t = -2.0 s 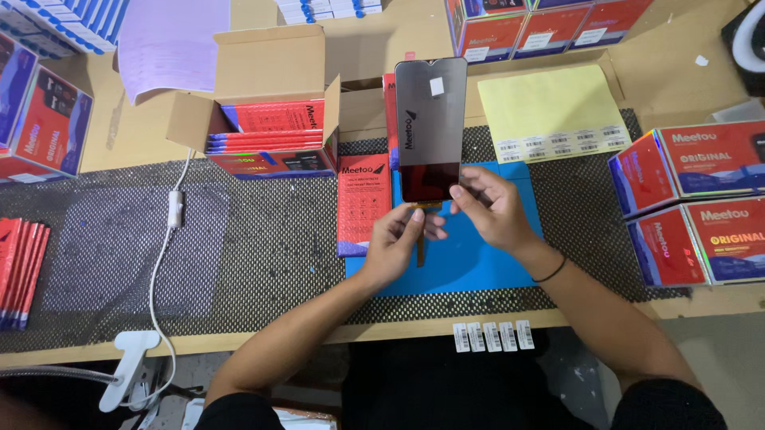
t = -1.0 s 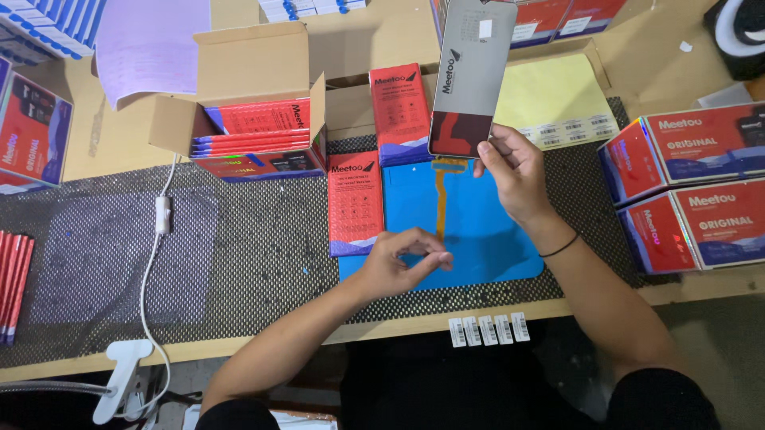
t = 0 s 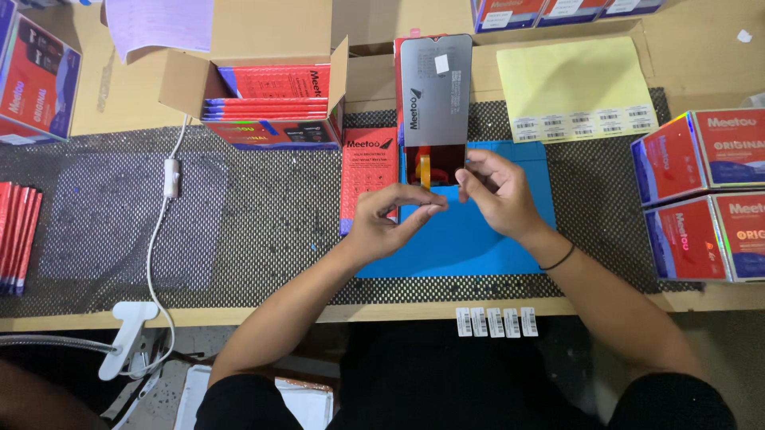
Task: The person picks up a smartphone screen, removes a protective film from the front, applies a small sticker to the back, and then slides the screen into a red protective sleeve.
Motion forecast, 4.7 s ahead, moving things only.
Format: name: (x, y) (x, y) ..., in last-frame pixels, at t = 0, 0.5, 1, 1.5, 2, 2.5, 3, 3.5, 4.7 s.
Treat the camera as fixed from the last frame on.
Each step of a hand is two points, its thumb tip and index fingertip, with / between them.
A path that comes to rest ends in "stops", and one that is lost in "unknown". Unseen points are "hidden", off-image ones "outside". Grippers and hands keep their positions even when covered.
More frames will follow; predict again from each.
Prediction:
smartphone screen with orange flex cable: (435, 110) (435, 114) (445, 150) (429, 201) (432, 205) (433, 205) (437, 188) (423, 167) (467, 184)
left hand: (440, 211)/(438, 199) (440, 210)/(443, 187) (427, 205)/(441, 196) (433, 229)/(432, 214) (437, 227)/(430, 210) (436, 226)/(429, 210) (436, 220)/(442, 204) (373, 183)/(382, 175) (465, 231)/(454, 209)
right hand: (461, 175)/(455, 161) (457, 177)/(450, 162) (462, 194)/(445, 180) (462, 216)/(425, 227) (464, 207)/(427, 231) (464, 206)/(429, 230) (466, 205)/(433, 214) (454, 193)/(454, 172) (501, 135)/(508, 135)

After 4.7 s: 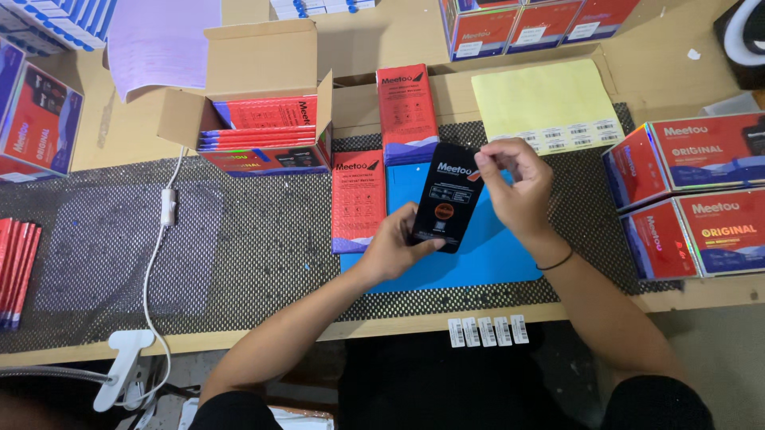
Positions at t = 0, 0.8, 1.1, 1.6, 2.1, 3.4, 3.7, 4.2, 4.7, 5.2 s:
smartphone screen with orange flex cable: (448, 197) (396, 150) (394, 148) (395, 147) (399, 146) stops
clear printed protective film: (448, 197) (413, 176) (427, 181) (444, 185) (448, 183) (450, 189) stops
left hand: (450, 241)/(438, 221) (410, 201)/(392, 184) (408, 198)/(386, 181) (409, 199)/(388, 178) (416, 211)/(391, 174) stops
right hand: (475, 150)/(481, 150) (451, 190)/(454, 186) (479, 176)/(485, 177) (502, 161)/(507, 165) (515, 157)/(519, 156) stops

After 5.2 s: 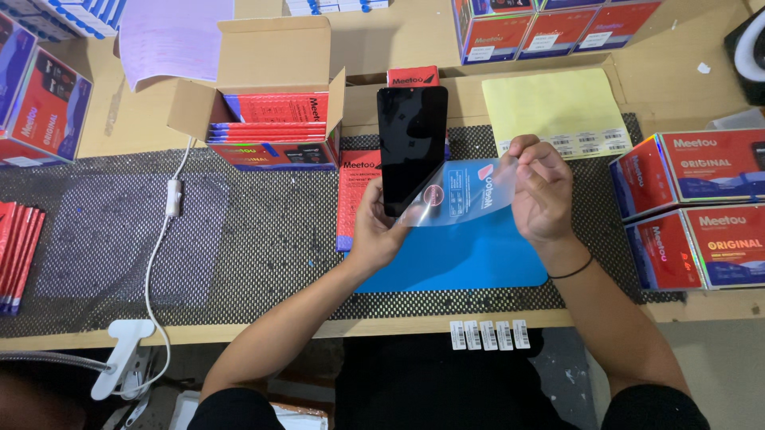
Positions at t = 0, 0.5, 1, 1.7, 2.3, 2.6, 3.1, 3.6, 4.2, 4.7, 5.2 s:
smartphone screen with orange flex cable: (412, 150) (414, 151) (413, 150) (411, 150) (410, 150) (410, 149) (410, 149) (409, 148) (403, 137) (409, 135) (424, 145)
clear printed protective film: (457, 192) (456, 191) (455, 192) (455, 191) (455, 191) (455, 189) (455, 185) (454, 188) (414, 200) (403, 246) (403, 261)
left hand: (422, 210)/(401, 179) (422, 210)/(402, 178) (423, 210)/(401, 177) (421, 210)/(400, 177) (420, 209)/(399, 177) (420, 209)/(400, 179) (421, 210)/(399, 178) (418, 208)/(399, 176) (416, 202)/(394, 162) (415, 204)/(395, 158) (422, 214)/(406, 164)
right hand: (525, 166)/(527, 165) (525, 166)/(528, 165) (524, 169)/(526, 165) (523, 168)/(527, 166) (523, 169)/(526, 167) (523, 169)/(527, 167) (524, 169)/(527, 168) (524, 171)/(527, 168) (435, 246)/(433, 251) (397, 306)/(398, 306) (394, 324)/(393, 324)

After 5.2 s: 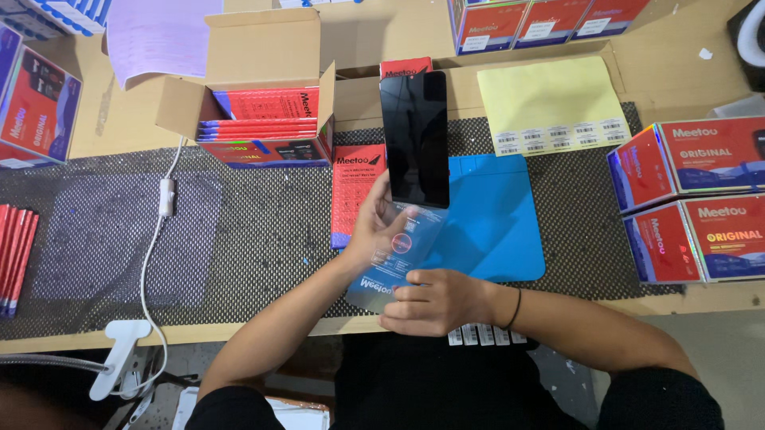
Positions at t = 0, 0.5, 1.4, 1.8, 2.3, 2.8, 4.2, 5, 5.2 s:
smartphone screen with orange flex cable: (416, 139) (418, 140) (408, 142) (423, 150) (446, 168) (451, 175) stops
clear printed protective film: (396, 257) (397, 258) (448, 194) (463, 188) stops
left hand: (415, 209)/(398, 158) (419, 212)/(399, 160) (417, 206)/(393, 159) (422, 213)/(404, 164) (434, 228)/(430, 183) (435, 233)/(434, 191) stops
right hand: (386, 321)/(386, 321) (387, 320)/(383, 319) (503, 195)/(506, 196) (529, 164)/(531, 168) (516, 162)/(519, 165) (514, 159)/(518, 160) (515, 151)/(519, 154) (513, 149)/(516, 151) (511, 147)/(515, 148)

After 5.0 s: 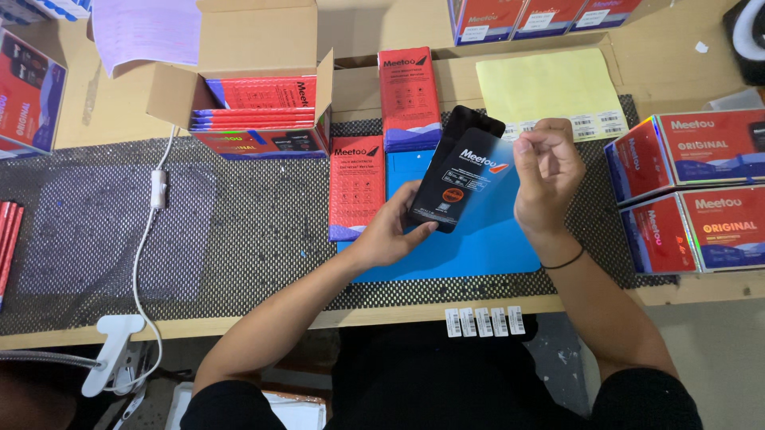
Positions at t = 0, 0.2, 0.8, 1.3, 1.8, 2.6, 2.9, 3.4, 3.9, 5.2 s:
right hand: (519, 140)/(522, 142) (517, 138)/(520, 139) (513, 134)/(514, 137) (504, 138)/(507, 142) (498, 141)/(501, 143) (499, 140)/(503, 144) (500, 141)/(503, 143) (500, 142)/(502, 142) (497, 143)/(499, 145) (482, 144)/(485, 145)

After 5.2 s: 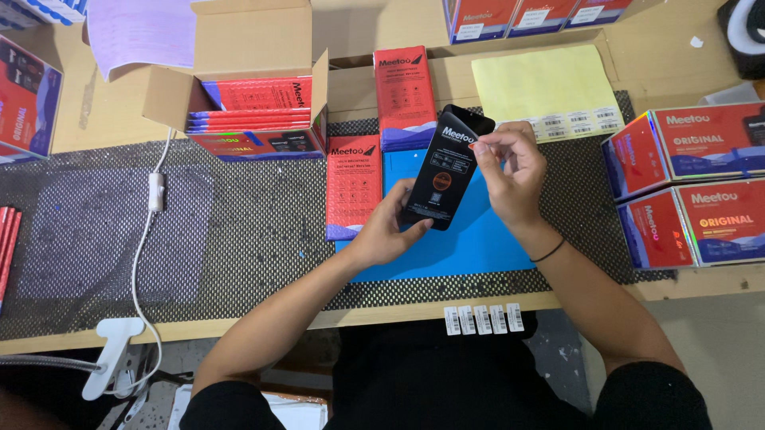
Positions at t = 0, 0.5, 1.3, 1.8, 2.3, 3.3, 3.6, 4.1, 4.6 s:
smartphone screen with orange flex cable: (448, 167) (450, 169) (456, 175) (458, 179) (458, 175) (432, 207) (428, 186) (401, 161) (403, 166)
left hand: (434, 221)/(435, 183) (434, 224)/(436, 185) (436, 227)/(440, 187) (439, 230)/(443, 192) (434, 231)/(439, 191) (413, 204)/(458, 217) (405, 196)/(429, 193) (404, 188)/(397, 166) (407, 187)/(395, 161)
right hand: (477, 141)/(480, 142) (493, 127)/(496, 129) (475, 144)/(494, 106) (494, 132)/(497, 113) (500, 139)/(475, 143) (456, 189)/(456, 190) (448, 172)/(450, 176) (444, 237)/(445, 233) (458, 352)/(452, 314)

